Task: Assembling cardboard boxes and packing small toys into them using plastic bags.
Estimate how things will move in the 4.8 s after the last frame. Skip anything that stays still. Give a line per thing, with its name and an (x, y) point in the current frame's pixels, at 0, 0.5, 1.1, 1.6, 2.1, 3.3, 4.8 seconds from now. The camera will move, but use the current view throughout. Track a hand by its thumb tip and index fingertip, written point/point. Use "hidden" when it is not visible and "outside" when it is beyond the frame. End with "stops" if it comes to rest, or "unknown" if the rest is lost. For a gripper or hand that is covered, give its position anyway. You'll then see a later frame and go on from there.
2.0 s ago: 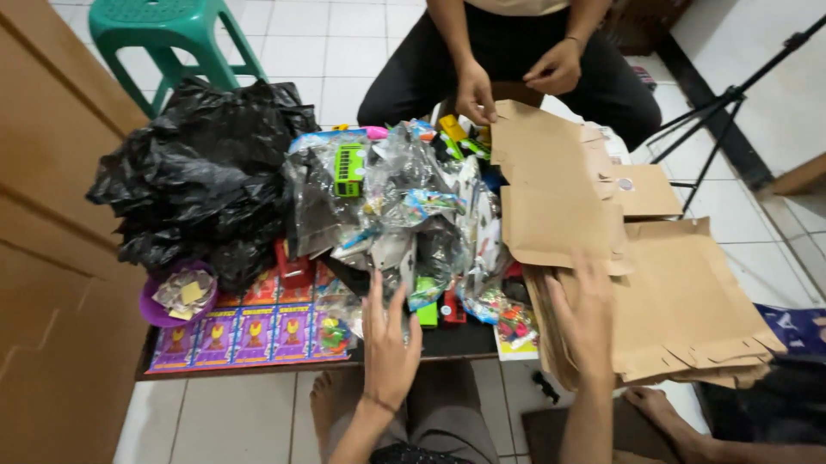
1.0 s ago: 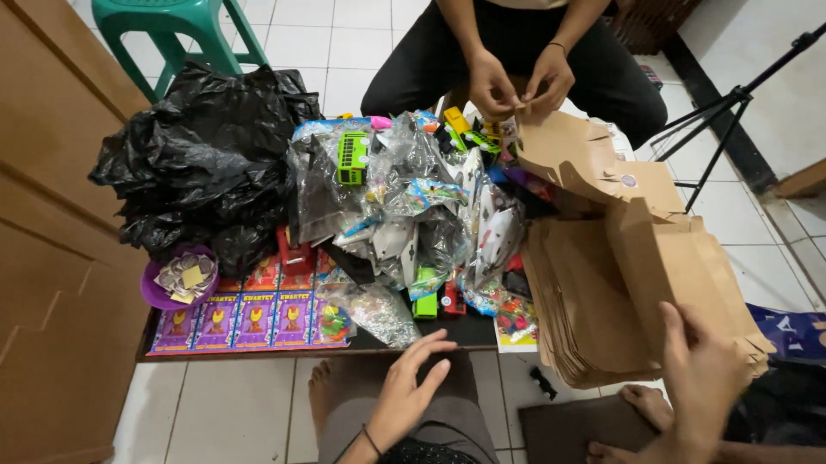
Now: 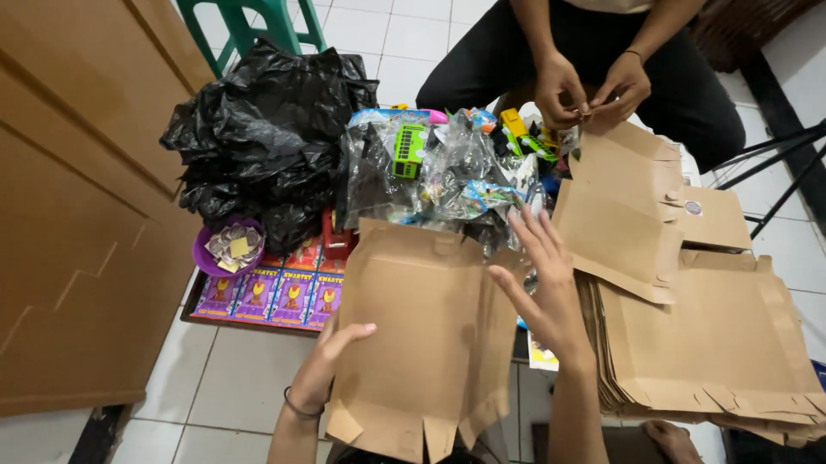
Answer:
brown cardboard box blank: (423, 338) (456, 315) (502, 255) (482, 257) (488, 254) stops
left hand: (364, 331)/(365, 301) (413, 285)/(402, 242) (401, 197)/(406, 176) (404, 160)/(420, 168) (441, 179)/(429, 182) (416, 178)/(411, 181) (405, 182)/(403, 162)
right hand: (488, 273)/(509, 216) (464, 243)/(457, 236) (463, 175)/(445, 173) (459, 196)/(453, 188) (439, 192)/(438, 176) (468, 191)/(478, 188) (453, 182)/(445, 173)

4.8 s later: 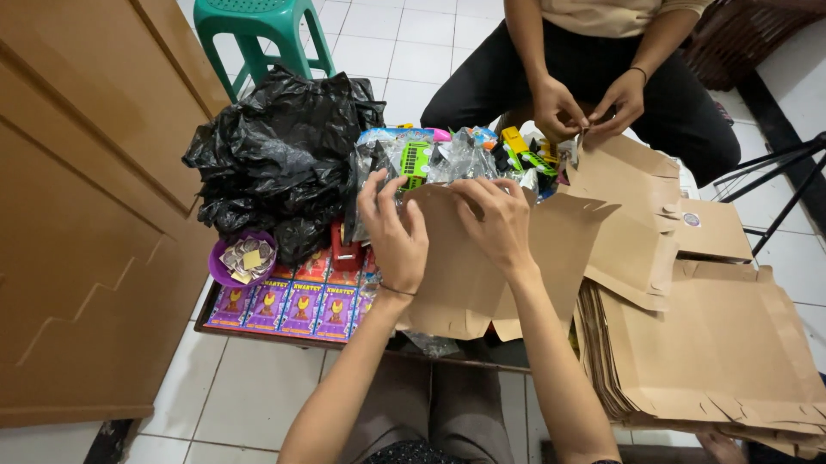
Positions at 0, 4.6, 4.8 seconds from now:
right hand: (457, 200)/(450, 191) (474, 183)/(457, 181) (478, 181)/(461, 182)

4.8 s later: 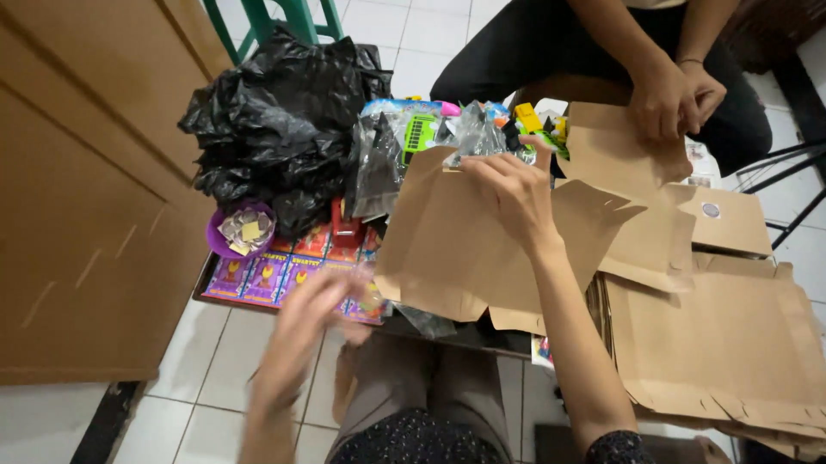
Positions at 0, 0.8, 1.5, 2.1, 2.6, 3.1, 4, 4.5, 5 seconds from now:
brown cardboard box blank: (497, 247) (483, 270) (475, 277) (463, 280) (460, 280) (461, 283) stops
left hand: (351, 289)/(376, 283) (426, 197)/(399, 185) (458, 195)/(457, 198) (455, 190)/(447, 194) (457, 187)/(450, 189) (462, 184)/(455, 183) (459, 189)/(458, 189) (471, 196)/(462, 188) (470, 193)/(461, 188)
right hand: (482, 168)/(465, 169) (457, 192)/(457, 184) (464, 188)/(461, 183) (453, 180)/(450, 177) (460, 180)/(455, 176) (463, 183)/(465, 176) (472, 190)/(475, 183) (476, 200)/(474, 196) (472, 200)/(474, 185)

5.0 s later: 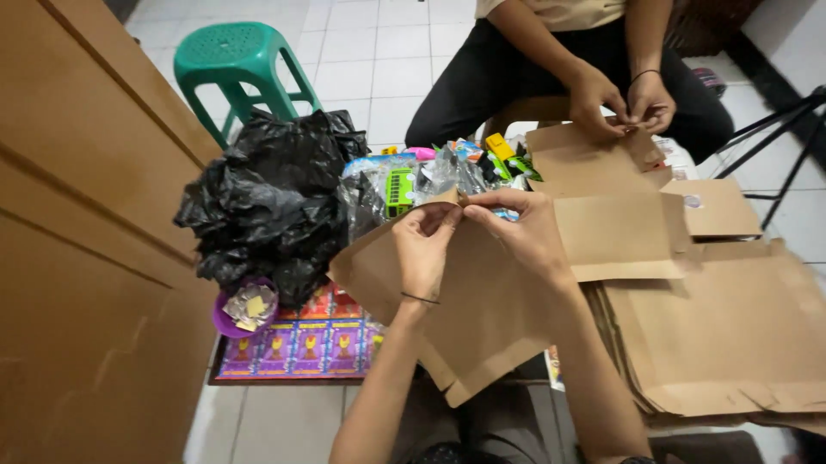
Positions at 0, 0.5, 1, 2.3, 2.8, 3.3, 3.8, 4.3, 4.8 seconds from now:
brown cardboard box blank: (465, 299) (464, 302) (464, 300) (462, 297) (462, 297) (460, 297) (459, 298) (457, 296) (441, 322)
left hand: (465, 208)/(456, 205) (461, 207)/(454, 203) (461, 207)/(454, 204) (463, 206)/(457, 203) (463, 205)/(456, 201) (461, 205)/(456, 201) (462, 206)/(463, 204) (461, 215)/(460, 219) (460, 242)/(463, 246)
right hand: (467, 215)/(467, 200) (463, 220)/(461, 199) (464, 218)/(460, 200) (465, 219)/(462, 202) (464, 221)/(464, 200) (472, 217)/(479, 181) (459, 211)/(464, 197) (467, 214)/(467, 205) (471, 244)/(467, 237)

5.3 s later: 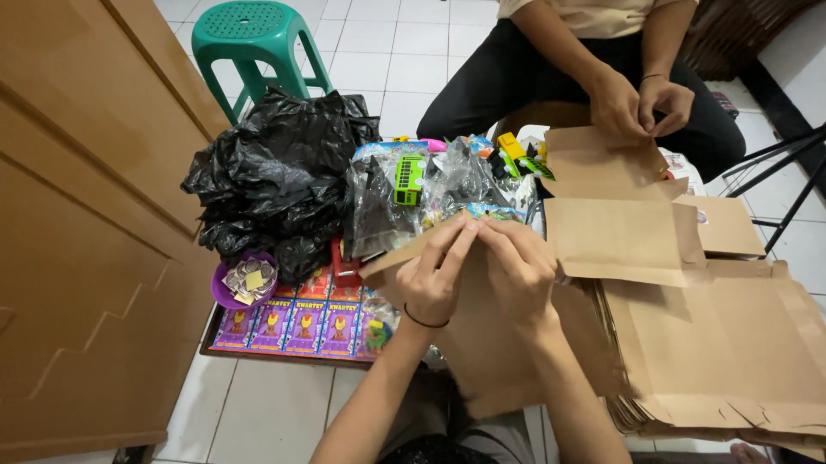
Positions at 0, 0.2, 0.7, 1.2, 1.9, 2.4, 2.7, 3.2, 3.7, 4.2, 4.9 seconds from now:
brown cardboard box blank: (490, 316) (499, 309) (489, 288) (476, 288) (467, 290) (472, 286) (458, 291) (468, 292) (470, 297) (467, 300) (454, 296)
left hand: (462, 236)/(478, 221) (458, 234)/(471, 222) (414, 247)/(395, 248) (467, 249)/(467, 253) (470, 252)/(454, 244) (521, 295)/(476, 267) (512, 275)/(489, 267) (481, 259)/(483, 261) (480, 264)/(481, 267) (477, 267)/(478, 270) (477, 253)/(473, 257)
right hand: (491, 223)/(474, 226) (481, 233)/(476, 222) (520, 251)/(512, 243) (500, 265)/(491, 264) (498, 272)/(492, 261) (482, 243)/(483, 247) (483, 243)/(482, 243) (493, 254)/(488, 246) (494, 252)/(489, 248) (488, 260)/(485, 254) (485, 269)/(476, 254)

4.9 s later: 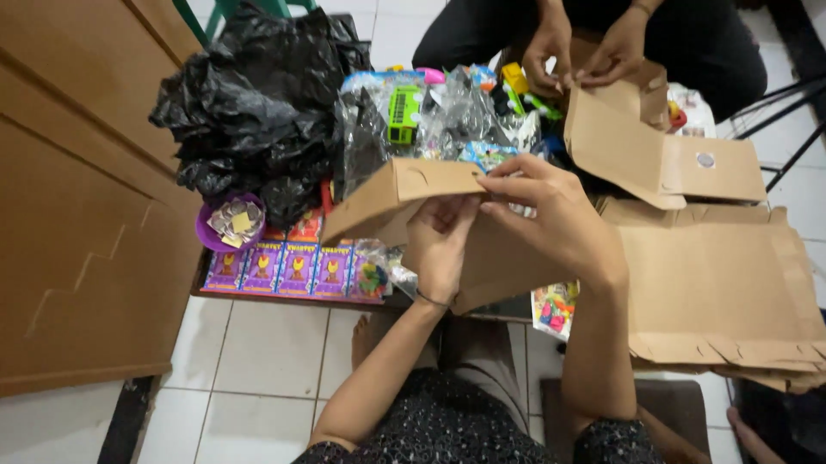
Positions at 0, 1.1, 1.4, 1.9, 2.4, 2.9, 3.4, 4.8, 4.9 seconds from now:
brown cardboard box blank: (454, 236) (452, 226) (458, 234) (453, 224) (444, 229) (474, 222) (474, 214) (447, 266) (447, 270)
left hand: (480, 191)/(475, 195) (484, 197)/(465, 182) (483, 190)/(472, 210) (485, 190)/(476, 195) (466, 181)/(467, 183) (441, 244)/(433, 259) (377, 225)/(371, 188) (453, 204)/(490, 218) (446, 192)/(490, 206)
right hand: (489, 208)/(481, 191) (492, 188)/(478, 181) (503, 190)/(494, 184) (491, 196)/(484, 182) (485, 178)/(476, 172) (516, 148)/(511, 146) (552, 156)/(551, 165) (526, 187)/(518, 185) (525, 195)/(517, 194)

